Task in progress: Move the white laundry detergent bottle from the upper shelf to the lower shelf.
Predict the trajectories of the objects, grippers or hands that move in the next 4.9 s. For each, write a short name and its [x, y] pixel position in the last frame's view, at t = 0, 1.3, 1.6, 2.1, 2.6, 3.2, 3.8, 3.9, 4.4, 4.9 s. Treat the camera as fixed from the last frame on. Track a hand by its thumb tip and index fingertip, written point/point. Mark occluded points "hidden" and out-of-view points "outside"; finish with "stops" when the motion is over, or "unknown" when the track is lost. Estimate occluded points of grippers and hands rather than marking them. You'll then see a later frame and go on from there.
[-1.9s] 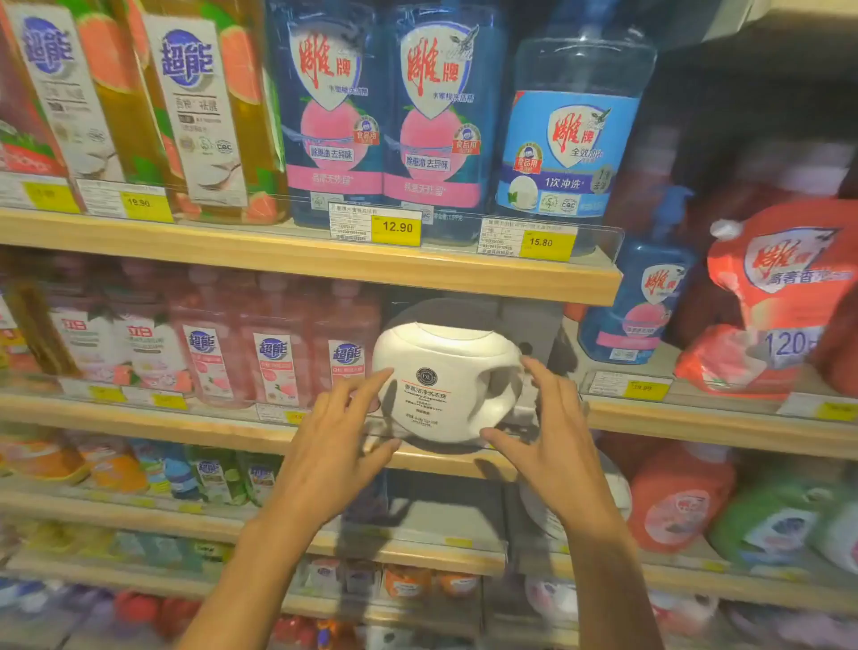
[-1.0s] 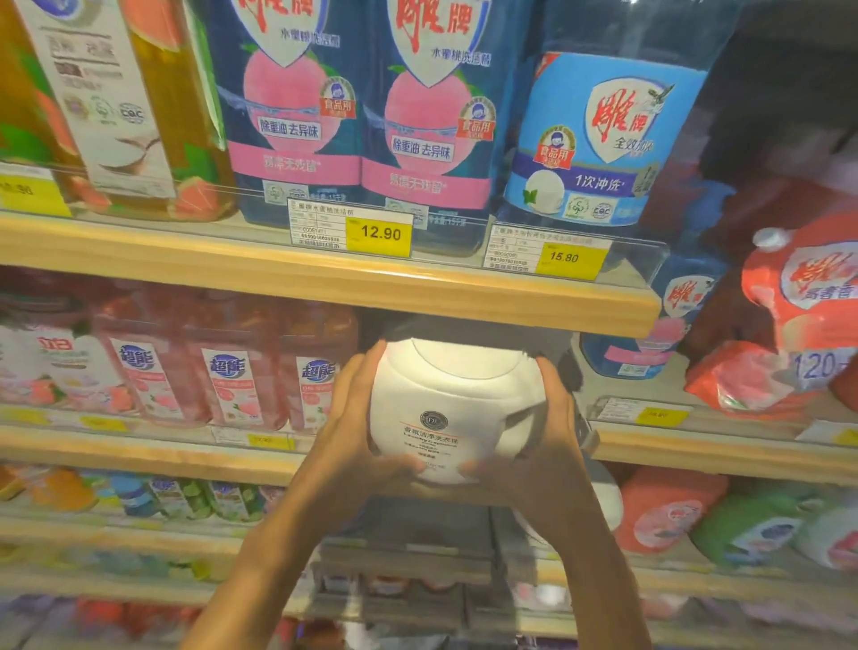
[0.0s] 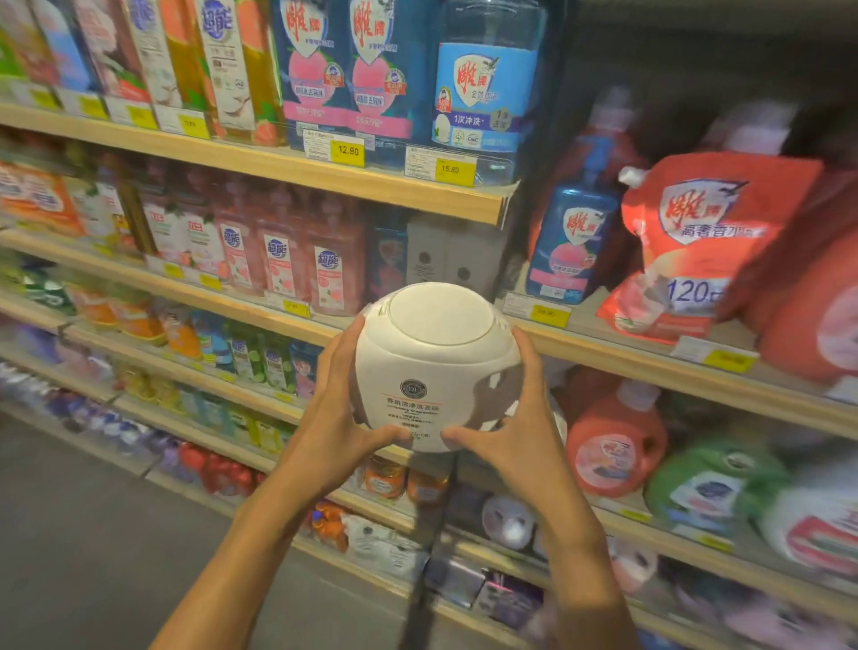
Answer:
white round laundry capsule tub: [437, 366] [531, 426] [542, 416] [541, 391] [544, 380] [542, 375] stops
left hand: [413, 442]/[370, 318] [507, 471]/[485, 391] [520, 456]/[501, 380] [519, 425]/[503, 355] [523, 406]/[508, 351] [523, 398]/[502, 344] [522, 399]/[507, 350] [522, 399]/[505, 348] [522, 398]/[498, 356] [523, 404]/[498, 370]
right hand: [441, 440]/[511, 327] [531, 472]/[584, 407] [541, 457]/[597, 397] [539, 426]/[576, 389] [545, 408]/[556, 406] [545, 401]/[568, 419] [547, 403]/[571, 419] [548, 402]/[572, 418] [545, 401]/[558, 414] [544, 405]/[564, 416]

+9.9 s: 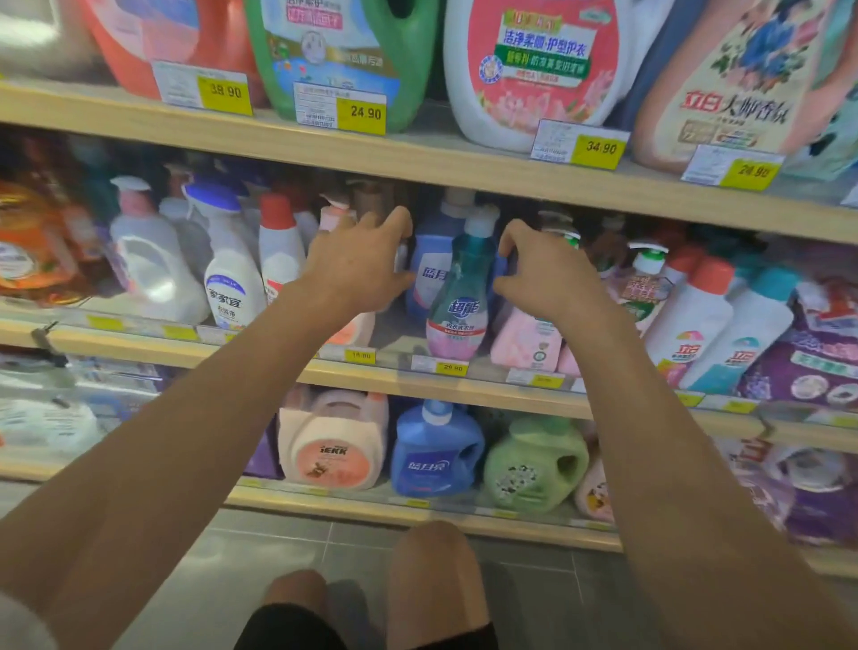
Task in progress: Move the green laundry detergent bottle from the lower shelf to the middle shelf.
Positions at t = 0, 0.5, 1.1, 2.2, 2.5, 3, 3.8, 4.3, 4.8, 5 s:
teal-green bottle with pink base: [463, 288] [463, 288] [466, 281] [454, 273] [434, 282] [254, 316] outside outside outside outside
left hand: [411, 275]/[396, 232] [414, 318]/[418, 274] [440, 339]/[446, 256] [432, 332]/[430, 239] [411, 356]/[406, 258] [266, 402]/[208, 285] outside outside outside outside
right hand: [499, 284]/[504, 258] [477, 331]/[488, 293] [465, 331]/[497, 251] [450, 325]/[492, 232] [430, 346]/[467, 247] [284, 387]/[290, 267] outside [9, 313]/outside [12, 309]/outside [15, 305]/outside

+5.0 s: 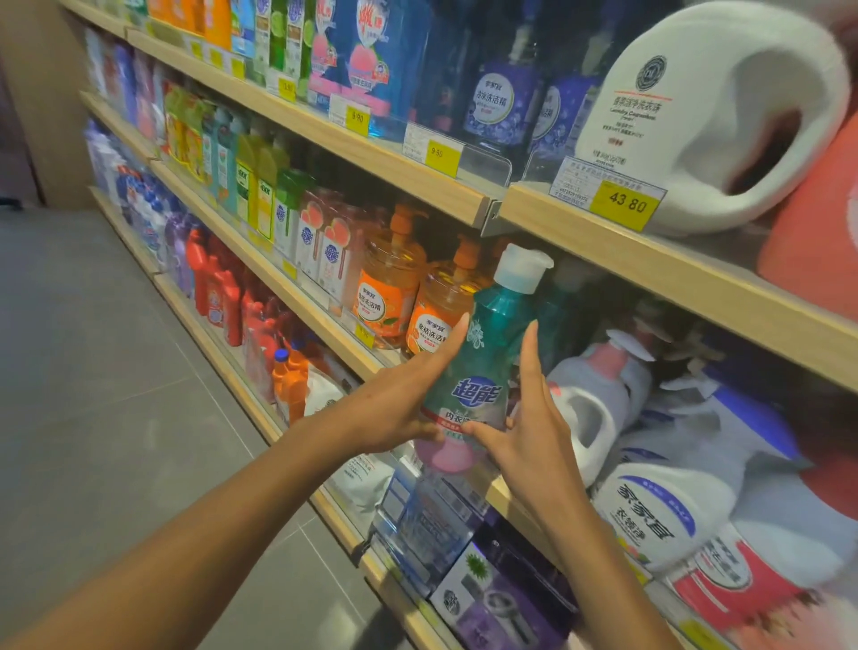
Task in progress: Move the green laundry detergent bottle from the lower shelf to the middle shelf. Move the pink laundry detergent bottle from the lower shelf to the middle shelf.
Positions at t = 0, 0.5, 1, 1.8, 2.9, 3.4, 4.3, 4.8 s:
teal-green bottle with pink base: [480, 362] [490, 356] [502, 327] [507, 342] [530, 370] stops
left hand: [448, 430]/[465, 313] [454, 412]/[482, 297] [466, 374]/[499, 272] [474, 382]/[498, 301] [482, 456]/[471, 403] outside/[687, 639] unknown
right hand: [461, 424]/[538, 324] [469, 403]/[539, 303] [477, 366]/[560, 284] [485, 389]/[536, 326] [575, 500]/[586, 492] outside unknown

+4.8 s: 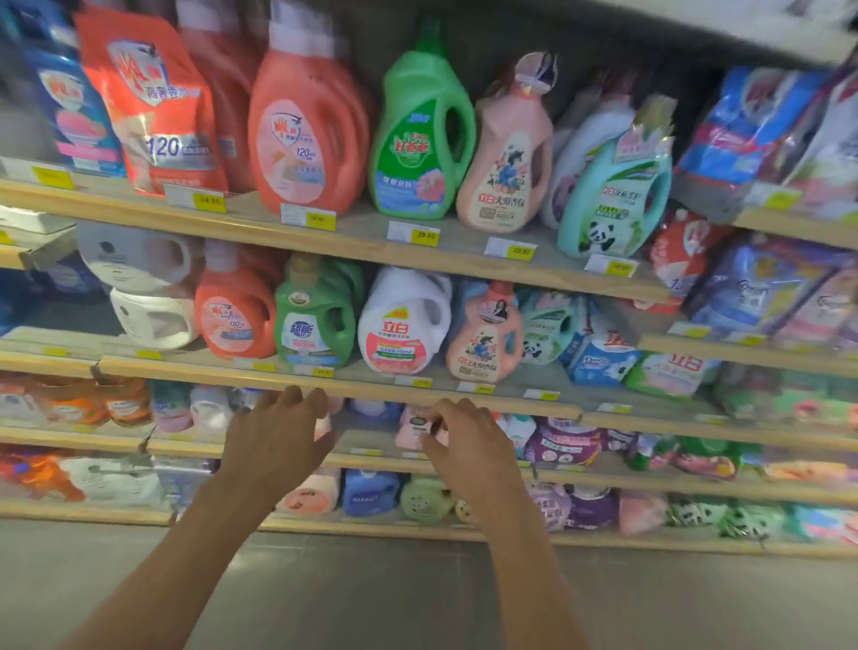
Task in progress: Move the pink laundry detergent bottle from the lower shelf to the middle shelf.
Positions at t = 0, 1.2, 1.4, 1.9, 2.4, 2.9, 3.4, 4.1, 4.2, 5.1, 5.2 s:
pink detergent bottle with floral label: [485, 335] [485, 335] [485, 335] [485, 335] [478, 346] [479, 349] [487, 343] [486, 368] [481, 377] [535, 241] [545, 213]
left hand: [338, 426]/[321, 408] [496, 382]/[477, 364] [483, 369]/[466, 352] [466, 368]/[463, 338] [476, 368]/[462, 316] [484, 364]/[461, 321] [492, 356]/[469, 315] [487, 409]/[459, 336] [484, 418]/[454, 342] [534, 311]/[495, 212] [540, 289]/[501, 188]
right hand: [426, 431]/[427, 412] [564, 386]/[565, 371] [547, 374]/[547, 356] [521, 363]/[533, 326] [499, 362]/[524, 320] [495, 364]/[520, 318] [507, 351]/[519, 317] [500, 398]/[518, 342] [497, 410]/[514, 350] [552, 308]/[612, 216] [561, 286]/[624, 191]

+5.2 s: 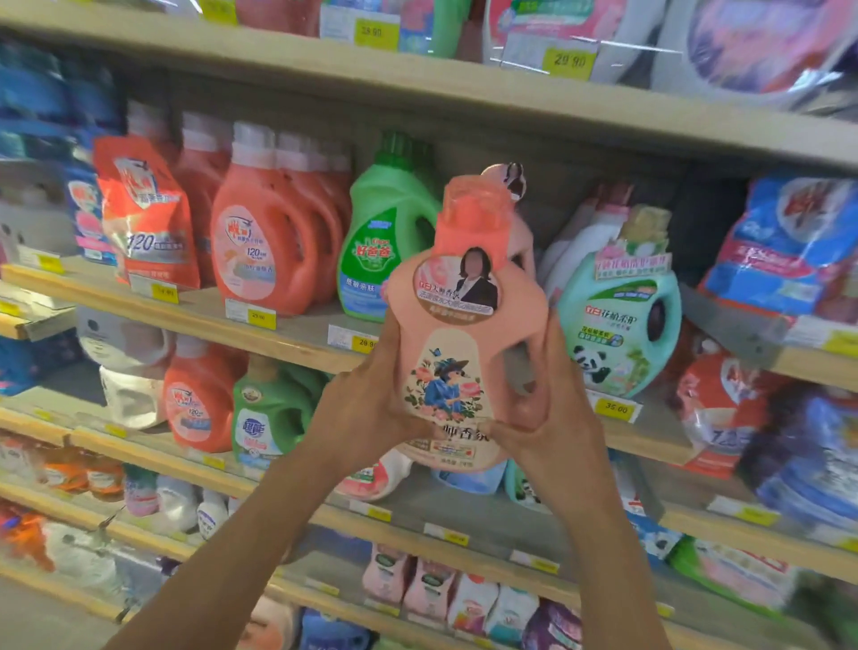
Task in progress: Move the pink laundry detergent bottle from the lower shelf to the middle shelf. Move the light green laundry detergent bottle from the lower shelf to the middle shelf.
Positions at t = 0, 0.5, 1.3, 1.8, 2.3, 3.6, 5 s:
pink detergent bottle with floral label: [464, 332] [499, 241] [495, 259] [486, 271] stops
left hand: [443, 433]/[393, 300] [473, 334]/[436, 237] [477, 331]/[444, 242] [469, 336]/[439, 239] [465, 336]/[442, 244] [491, 391]/[490, 325] [576, 388]/[569, 336]
right hand: [476, 431]/[549, 315] [505, 337]/[583, 235] [500, 333]/[556, 249] [492, 338]/[538, 254] [494, 335]/[534, 256] [577, 427]/[593, 375] [676, 408]/[682, 364]

